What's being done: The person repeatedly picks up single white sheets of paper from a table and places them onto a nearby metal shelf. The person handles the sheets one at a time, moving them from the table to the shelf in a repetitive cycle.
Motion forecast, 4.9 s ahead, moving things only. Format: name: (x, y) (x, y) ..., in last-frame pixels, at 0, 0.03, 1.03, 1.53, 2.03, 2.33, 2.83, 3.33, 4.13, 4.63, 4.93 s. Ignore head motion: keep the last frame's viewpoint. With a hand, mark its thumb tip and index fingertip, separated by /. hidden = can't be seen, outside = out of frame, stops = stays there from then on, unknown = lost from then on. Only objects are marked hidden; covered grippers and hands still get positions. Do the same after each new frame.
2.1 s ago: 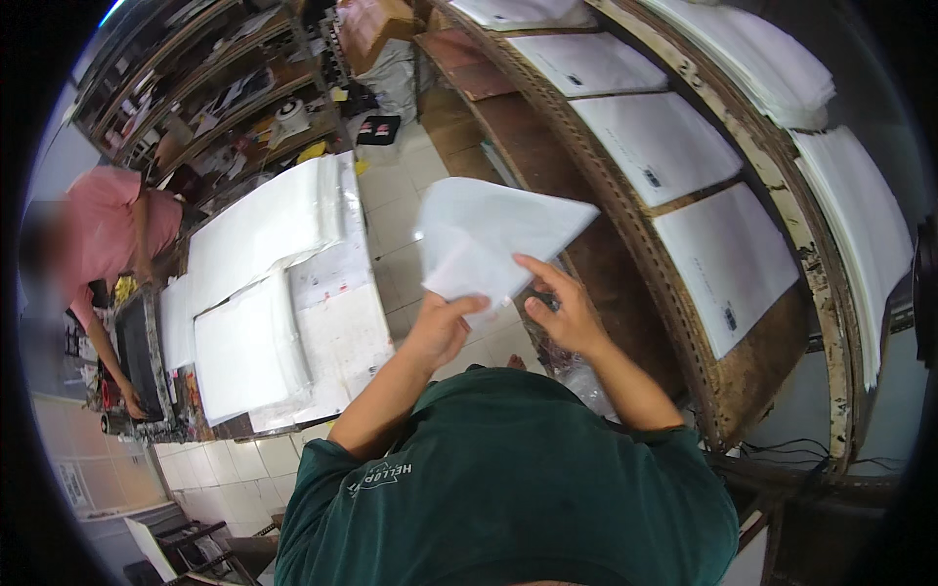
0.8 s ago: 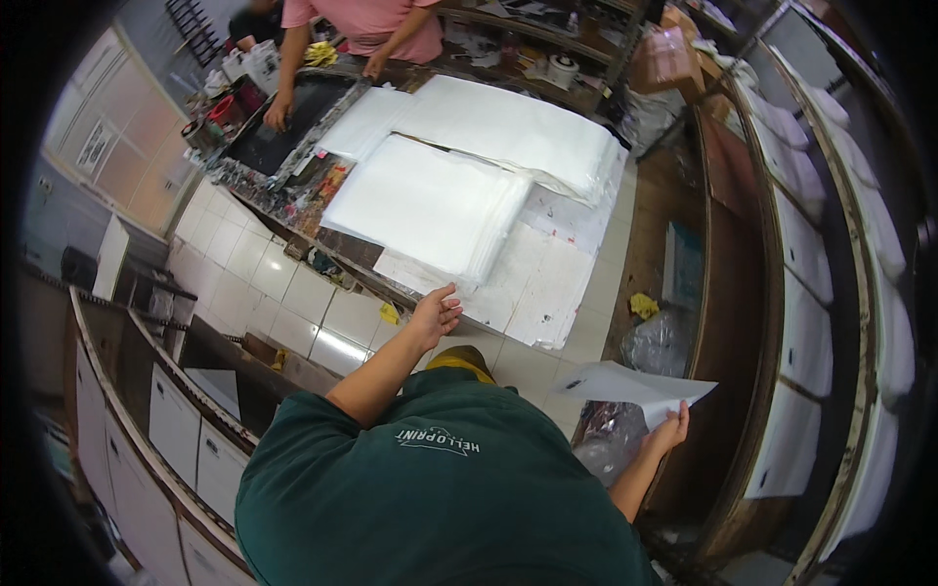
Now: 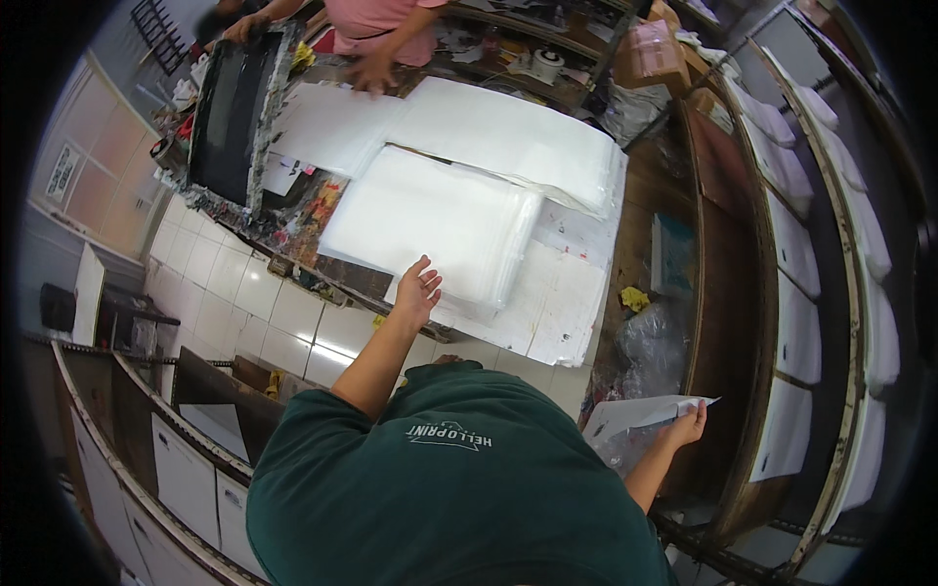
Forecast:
white sheet with barcode: (642, 415) (641, 412) (675, 404) outside outside outside outside outside stops
white sheet with barcode: (334, 127) (334, 127) (343, 137) (492, 165) (571, 183) (581, 190) (595, 218) (702, 286) (652, 479) (598, 493) (594, 473)
left hand: (425, 258)/(431, 261) (422, 257)/(429, 260) (388, 162)/(393, 161) (498, 159)/(500, 166) (580, 179)/(590, 188) (593, 193)/(607, 202) (611, 214)/(624, 218) (714, 277)/(726, 290) (460, 278)/(462, 296) (420, 274)/(425, 287) (406, 236)/(413, 249)
right hand: (690, 407)/(702, 399) (691, 405)/(702, 397) (709, 457)/(726, 432) unknown

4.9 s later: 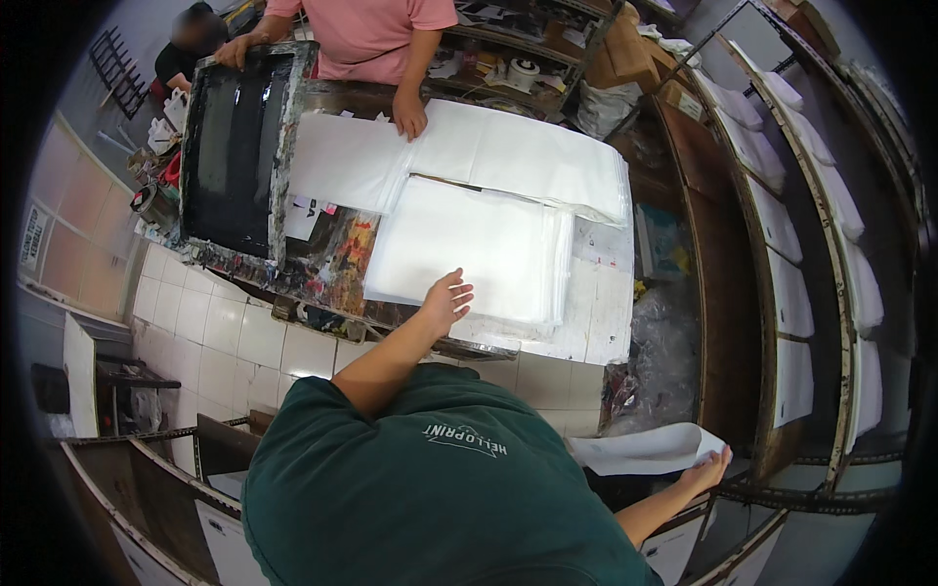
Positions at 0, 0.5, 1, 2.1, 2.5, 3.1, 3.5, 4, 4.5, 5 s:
white sheet with barcode: (648, 450) (681, 406) (732, 462) outside stops
white sheet with barcode: (349, 161) (349, 161) (406, 182) (589, 235) (661, 263) (688, 376) (649, 399) (680, 465) (655, 456) (703, 406)
left hand: (459, 271)/(462, 282) (345, 237)/(384, 232) (440, 182)/(436, 183) (592, 236)/(595, 234) (692, 279)/(696, 278) (585, 366)/(589, 371) (466, 272)/(473, 279) (449, 265)/(456, 271) (372, 225)/(396, 236) (404, 198)/(406, 200)
right hand: (712, 455)/(728, 446) (707, 422)/(723, 407) (776, 532)/(792, 502) outside (805, 543)/(819, 533) (692, 457)/(702, 455) (680, 464)/(694, 453) (719, 480)/(734, 472) (711, 463)/(724, 453) (766, 480)/(789, 443)

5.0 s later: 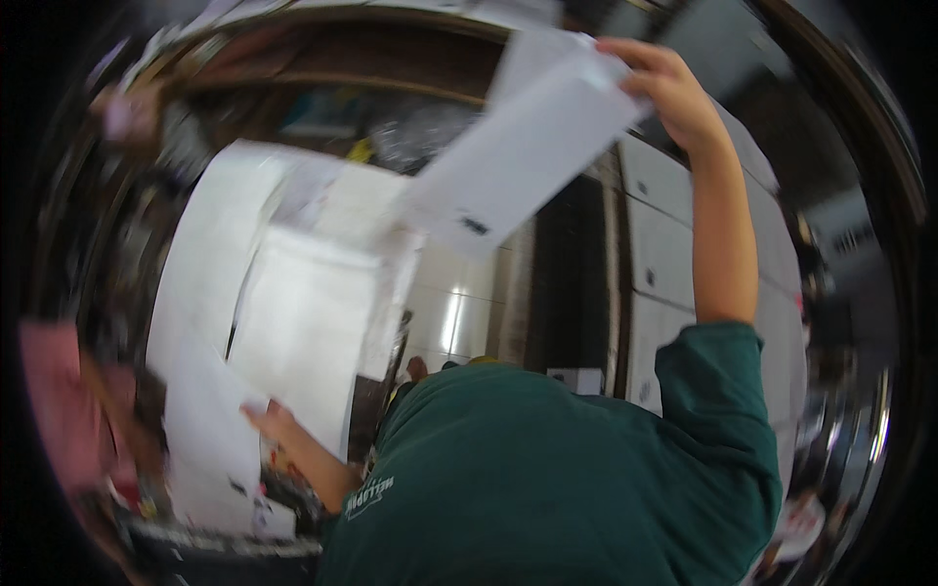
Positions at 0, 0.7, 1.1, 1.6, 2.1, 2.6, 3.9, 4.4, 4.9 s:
white sheet with barcode: (520, 146) (768, 350) (765, 345) (767, 353) stops
white sheet with barcode: (213, 432) (309, 371) (356, 410) (372, 435) (478, 365) (575, 367) (595, 427) (585, 433) (554, 408)
left hand: (243, 405)/(245, 400) (283, 379)/(292, 355) (318, 423)/(324, 394) (327, 452)/(336, 422) (387, 358)/(404, 317) (429, 430)/(441, 428) (398, 373)/(399, 384) (399, 381)/(402, 391) (389, 415)/(402, 416)
right hand: (633, 90)/(602, 52) (815, 379)/(817, 352) (810, 366)/(810, 350) (812, 337)/(817, 326) (506, 367)/(496, 287) (615, 308)/(623, 283) (589, 412)/(589, 392) (584, 421)/(581, 399) (569, 384)/(564, 370)

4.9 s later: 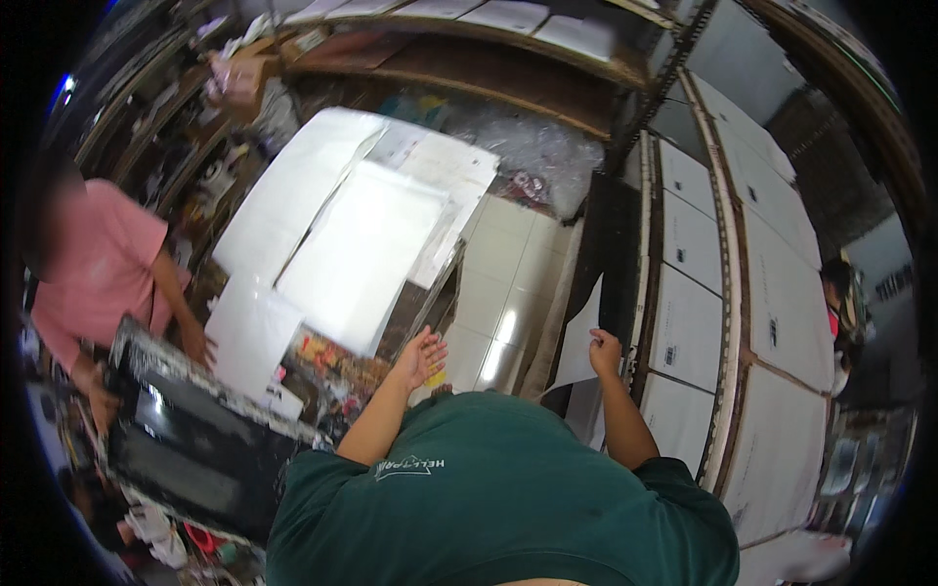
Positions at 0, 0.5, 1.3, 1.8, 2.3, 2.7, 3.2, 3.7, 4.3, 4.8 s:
white sheet with barcode: (579, 344) (578, 342) (584, 364) (580, 366) (575, 357) (561, 333) (578, 313) (568, 297) (742, 541) outside
white sheet with barcode: (252, 334) (252, 334) (252, 334) (252, 334) (252, 334) (252, 334) (281, 307) (286, 256) (392, 225) (461, 249)
left hand: (425, 328)/(436, 339) (412, 374)/(423, 385) (464, 332)/(469, 349) (461, 318)/(467, 335) (448, 323)/(457, 334) (392, 302)/(414, 304) (325, 280)/(344, 275) (322, 238)/(321, 245) (430, 209)/(433, 212) (474, 211)/(474, 216)
right hand: (597, 342)/(593, 329) (601, 352)/(600, 337) (605, 371)/(605, 356) (611, 368)/(611, 352) (598, 367)/(600, 349) (582, 322)/(577, 297) (600, 316)/(595, 287) (618, 300)/(613, 265) unknown

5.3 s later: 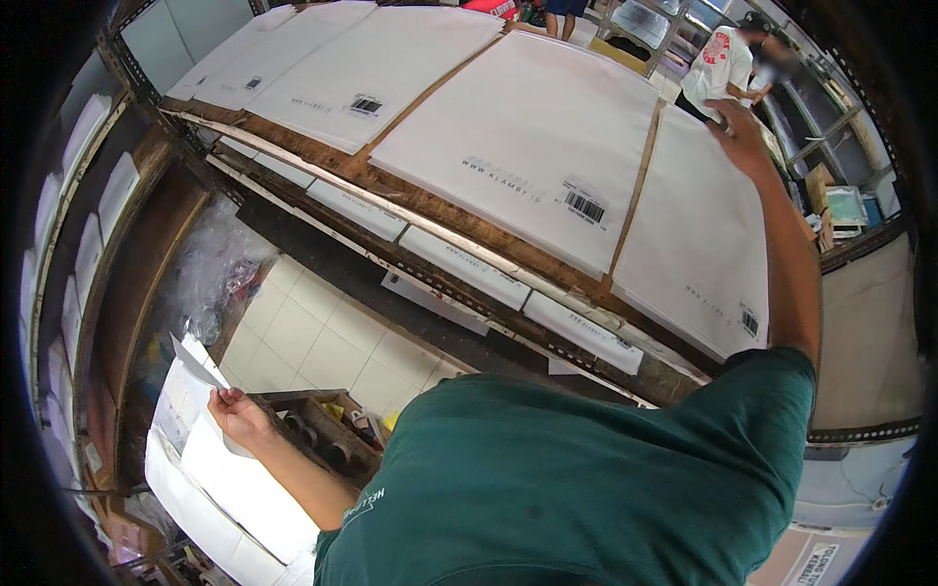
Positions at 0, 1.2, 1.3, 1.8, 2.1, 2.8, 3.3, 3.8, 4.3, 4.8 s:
white sheet with barcode: (205, 384) (223, 413) (240, 432) (196, 353) (165, 273) (513, 137) (518, 156) stops
white sheet with barcode: hidden outside outside (295, 539) (304, 529) (291, 512) (249, 446) (207, 386) (298, 379) (377, 392)
left hand: (209, 397)/(214, 396) (261, 375)/(256, 369) (263, 391)/(261, 380) (305, 458)/(287, 474) (324, 472)/(301, 479) (296, 464)/(282, 459) (263, 419)/(245, 406) (247, 384)/(237, 372) (339, 396)/(321, 385) (325, 495)/(327, 473)
right hand: (712, 130)/(707, 107) (209, 364)/(209, 342) (211, 370)/(213, 359) (188, 258)/(164, 266) (310, 35)/(265, 45) (623, 60)/(602, 56) (610, 43)/(598, 36) (185, 161)/(172, 153) (313, 372)/(317, 362) (394, 317)/(380, 315)

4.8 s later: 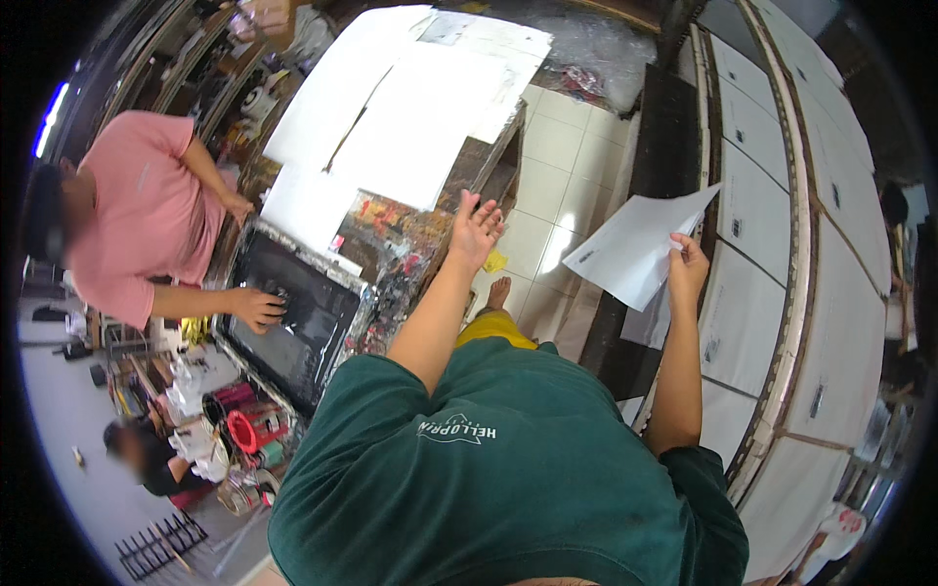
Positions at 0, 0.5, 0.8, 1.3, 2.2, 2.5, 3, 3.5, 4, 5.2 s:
white sheet with barcode: (640, 246) (646, 298) (674, 296) (636, 304) (659, 344) (673, 458) (693, 454) (704, 419) stops
white sheet with barcode: (308, 208) (308, 208) (308, 208) (308, 208) (366, 170) (504, 169) (562, 234) (606, 256) (622, 266) (615, 263)
left hand: (470, 195)/(484, 196) (452, 221)/(459, 223) (441, 199)/(452, 205) (413, 189)/(435, 186) (400, 136)/(410, 143) (502, 178)/(507, 172) (527, 237)/(549, 228) (560, 250)/(577, 253) (595, 279)/(602, 284) (348, 205)/(382, 189)
right hand: (674, 252)/(674, 238) (671, 286)/(671, 273) (670, 288)/(672, 272) (669, 287)/(671, 267) (714, 407)/(715, 407) (727, 501)/(729, 501) (744, 479)/(747, 483) (757, 420)/(764, 423) (637, 282)/(643, 264) (659, 285)/(659, 255)

